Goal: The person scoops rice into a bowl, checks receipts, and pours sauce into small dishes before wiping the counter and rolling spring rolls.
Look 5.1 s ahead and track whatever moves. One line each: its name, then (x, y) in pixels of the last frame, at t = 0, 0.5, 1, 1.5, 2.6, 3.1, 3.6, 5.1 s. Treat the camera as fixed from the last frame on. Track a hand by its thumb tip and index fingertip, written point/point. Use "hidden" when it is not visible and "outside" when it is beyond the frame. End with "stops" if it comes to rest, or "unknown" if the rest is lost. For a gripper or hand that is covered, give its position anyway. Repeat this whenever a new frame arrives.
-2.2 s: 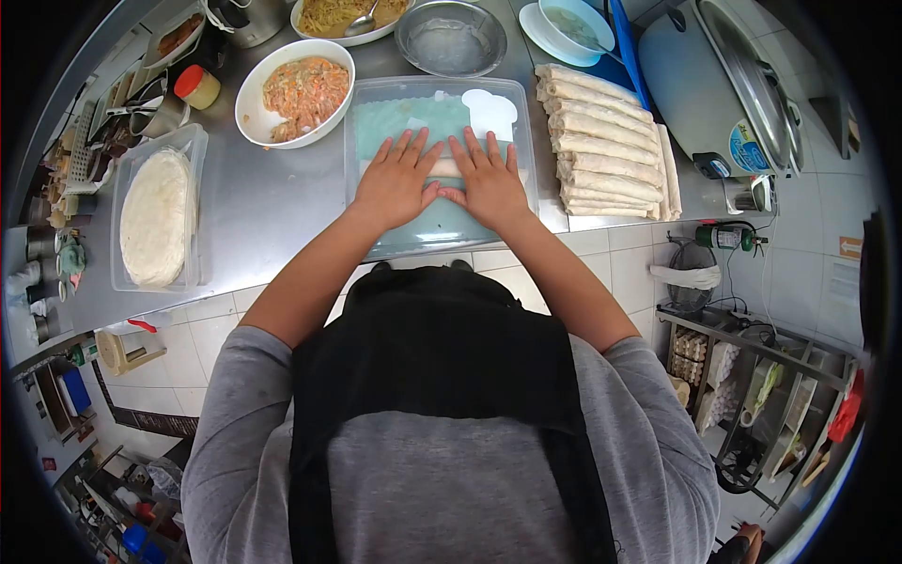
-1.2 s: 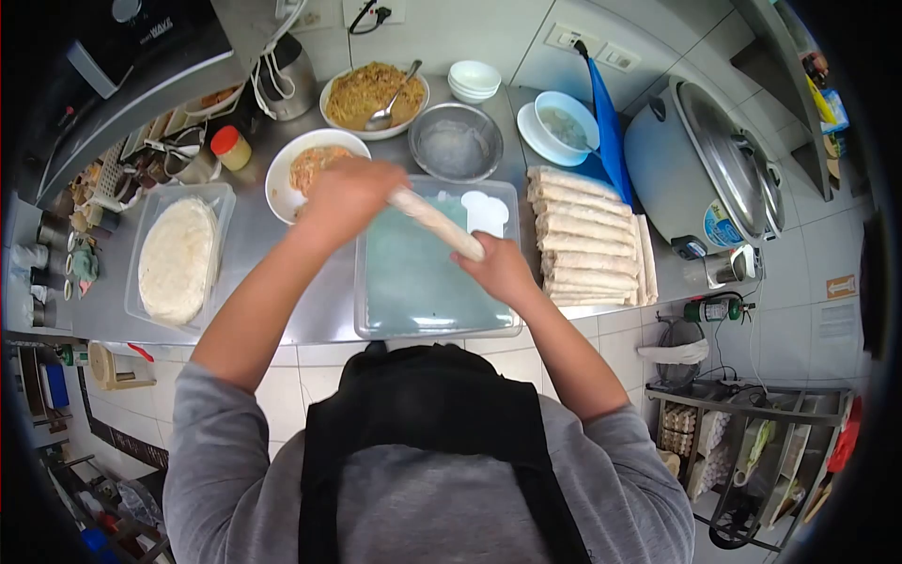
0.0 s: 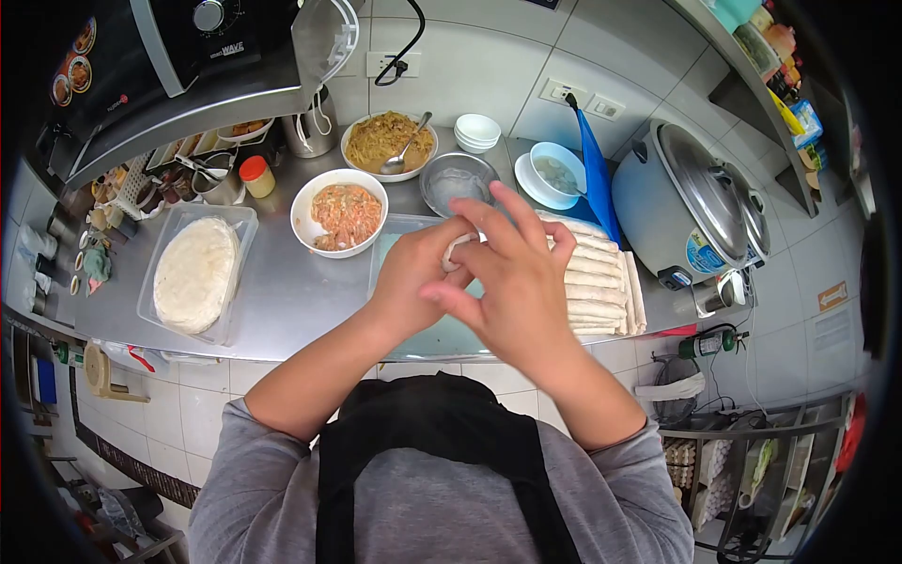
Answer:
rolled spring roll: (457, 254) (455, 286) (405, 299) (403, 248) (251, 264) (289, 257) (354, 252) (425, 290)
left hand: (477, 257)/(470, 240) (490, 309)/(501, 291) (462, 333)/(454, 325) (327, 185)/(373, 219) (191, 239)/(249, 185) (246, 212)/(294, 171) (299, 193)/(355, 169) (410, 303)/(412, 287)
right hand: (428, 302)/(461, 246) (449, 353)/(465, 286) (451, 380)/(430, 286) (434, 294)/(424, 227) (437, 209)/(454, 187) (466, 178)/(460, 175) (374, 347)/(333, 251) (444, 301)/(439, 283)

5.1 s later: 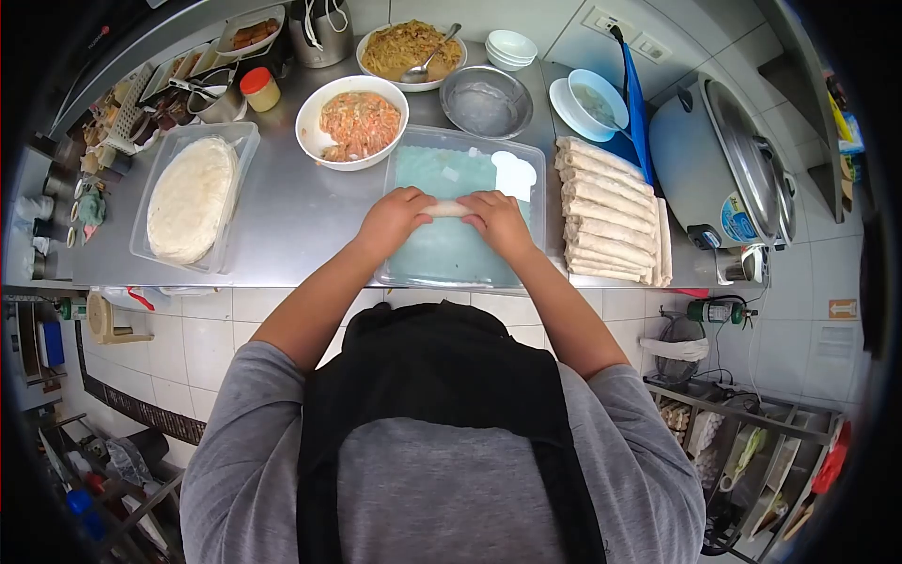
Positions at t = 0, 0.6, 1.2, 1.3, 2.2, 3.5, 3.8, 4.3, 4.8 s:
rolled spring roll: (445, 209) (459, 243) (505, 157) (506, 149) (526, 125) (653, 279) (678, 251) (671, 237) hidden
left hand: (428, 223)/(432, 205) (457, 269)/(464, 232) (543, 158)/(537, 156) (554, 135)/(549, 148) (534, 129)/(525, 111) (698, 191)/(681, 160) (435, 114)/(432, 110) (178, 265)/(177, 260) (202, 235)/(196, 222)
right hand: (466, 223)/(463, 203) (480, 256)/(477, 230) (440, 243)/(442, 238) (438, 236)/(439, 232) (471, 158)/(525, 123) (626, 281)/(613, 244) (677, 232)/(668, 228) (642, 227)/(640, 217) (385, 232)/(386, 211)

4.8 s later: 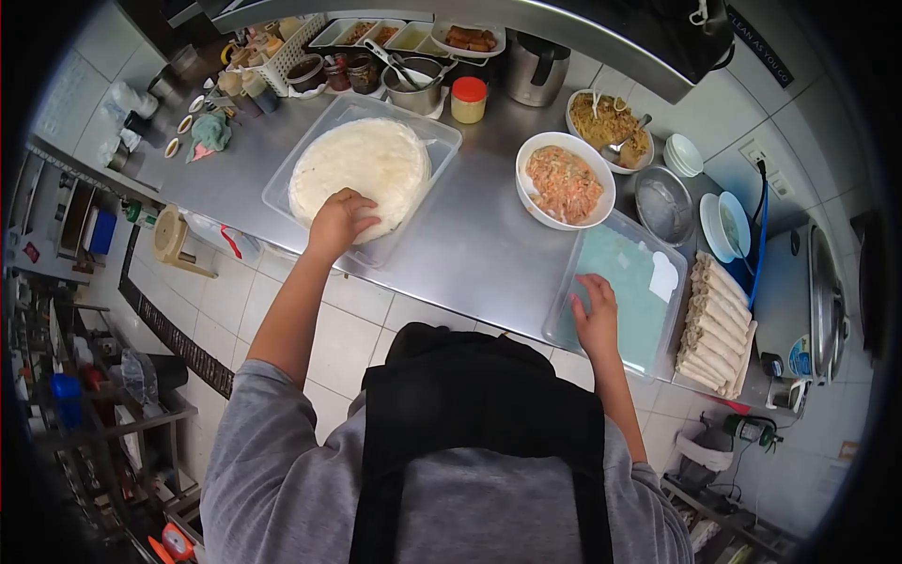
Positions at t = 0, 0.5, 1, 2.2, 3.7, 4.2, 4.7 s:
thin round spring roll wrapper: (361, 175) (361, 175) (358, 173) (328, 162) (340, 163) (590, 315) (636, 307)
left hand: (375, 223)/(372, 207) (405, 190)/(400, 181) (407, 181)/(401, 176) (263, 129)/(268, 131) (286, 115)/(284, 111) (535, 298)/(554, 275) (609, 322)/(627, 320)
right hand: (574, 299)/(580, 280) (574, 297)/(586, 275) (575, 298)/(586, 275) (389, 205)/(393, 188) (390, 198)/(392, 197) (638, 262)/(642, 251) (642, 311)/(661, 296)

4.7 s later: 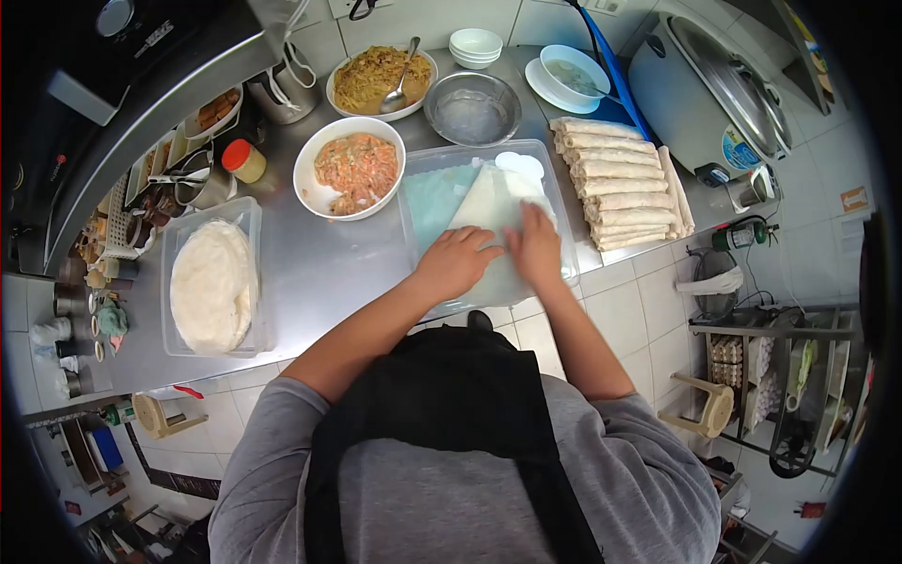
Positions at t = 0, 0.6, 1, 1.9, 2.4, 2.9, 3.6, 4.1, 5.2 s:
portion of minced meat filling: hidden hidden hidden hidden hidden hidden (341, 192) (432, 204) (481, 250)
left hand: (474, 263)/(491, 249) (470, 254)/(476, 227) (436, 266)/(438, 239) (434, 257)/(425, 219) (433, 258)/(424, 218) (431, 258)/(421, 227) (305, 189)/(289, 175) (302, 191)/(271, 180) (471, 257)/(473, 242)
right hand: (511, 225)/(522, 198) (476, 172)/(477, 134) (466, 147)/(465, 134) (483, 199)/(500, 168) (494, 191)/(517, 163) (523, 206)/(545, 175) (325, 202)/(334, 201) (422, 208)/(433, 205) (491, 264)/(492, 232)

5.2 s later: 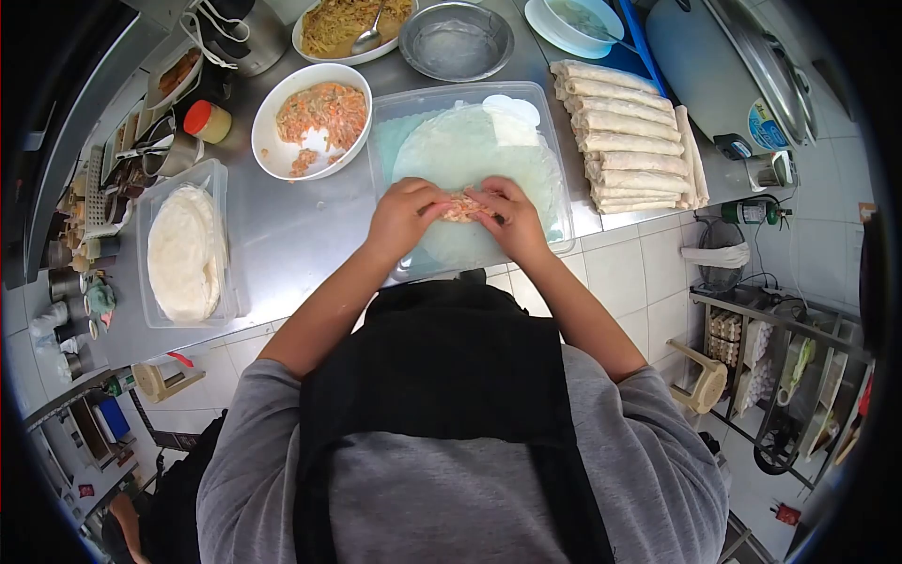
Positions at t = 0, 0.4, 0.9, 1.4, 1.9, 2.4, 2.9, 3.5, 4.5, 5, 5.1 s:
portion of minced meat filling: (459, 207) (447, 209) (447, 207) (463, 208) (476, 210) (492, 204) (500, 211) (512, 210) (496, 212) (461, 209) (460, 210)
left hand: (448, 216)/(450, 199) (440, 223)/(441, 199) (441, 217)/(441, 195) (454, 217)/(456, 197) (466, 218)/(469, 195) (484, 221)/(483, 205) (496, 224)/(499, 196) (508, 222)/(509, 202) (540, 227)/(545, 203) (542, 226)/(548, 212) (533, 227)/(539, 211)
right hand: (471, 224)/(473, 187) (465, 224)/(460, 203) (457, 216)/(454, 188) (472, 222)/(466, 201) (491, 218)/(486, 192) (498, 226)/(497, 214) (512, 222)/(511, 200) (533, 223)/(534, 206) (555, 228)/(559, 208) (549, 222)/(550, 203) (544, 227)/(546, 205)

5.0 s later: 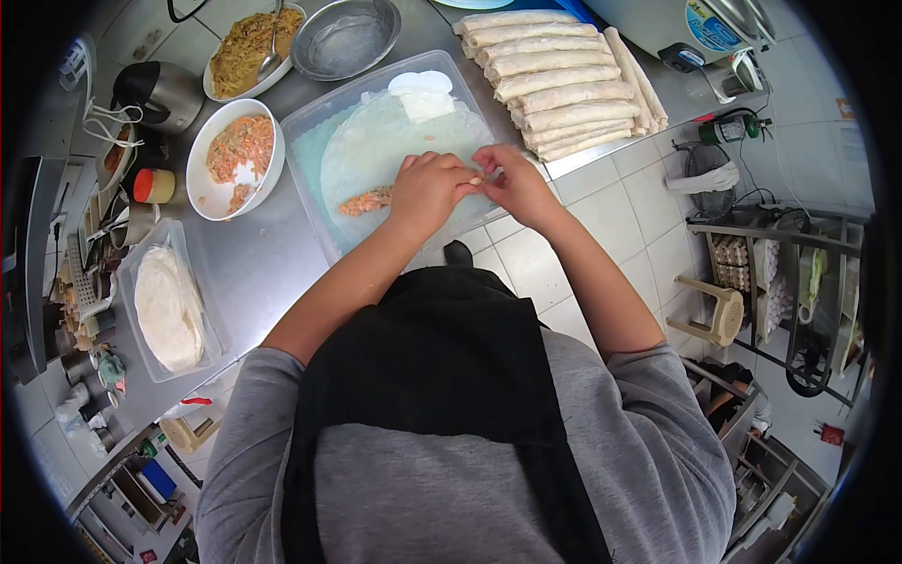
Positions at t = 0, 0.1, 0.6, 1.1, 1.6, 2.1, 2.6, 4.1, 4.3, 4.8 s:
thin round spring roll wrapper: (406, 155) (406, 155) (406, 155) (406, 155) (406, 155) (406, 155) (406, 155) (385, 160) (391, 156) (396, 161)
portion of minced meat filling: (383, 199) (384, 200) (429, 188) (412, 193) (397, 196) (398, 196) (397, 196) hidden hidden hidden
left hand: (473, 193)/(476, 176) (465, 196)/(467, 177) (428, 202)/(426, 181) (397, 210)/(394, 190) (358, 218)/(352, 195) (346, 223)/(339, 199) (349, 241)/(339, 203) (405, 210)/(414, 185) (403, 210)/(415, 184) (382, 218)/(387, 193)
right hand: (481, 186)/(477, 166) (478, 193)/(473, 169) (458, 197)/(452, 177) (441, 199)/(435, 184) (449, 196)/(441, 181) (463, 197)/(459, 176) (472, 196)/(468, 173) (397, 140)/(383, 126) (433, 197)/(417, 179) (462, 204)/(450, 184)

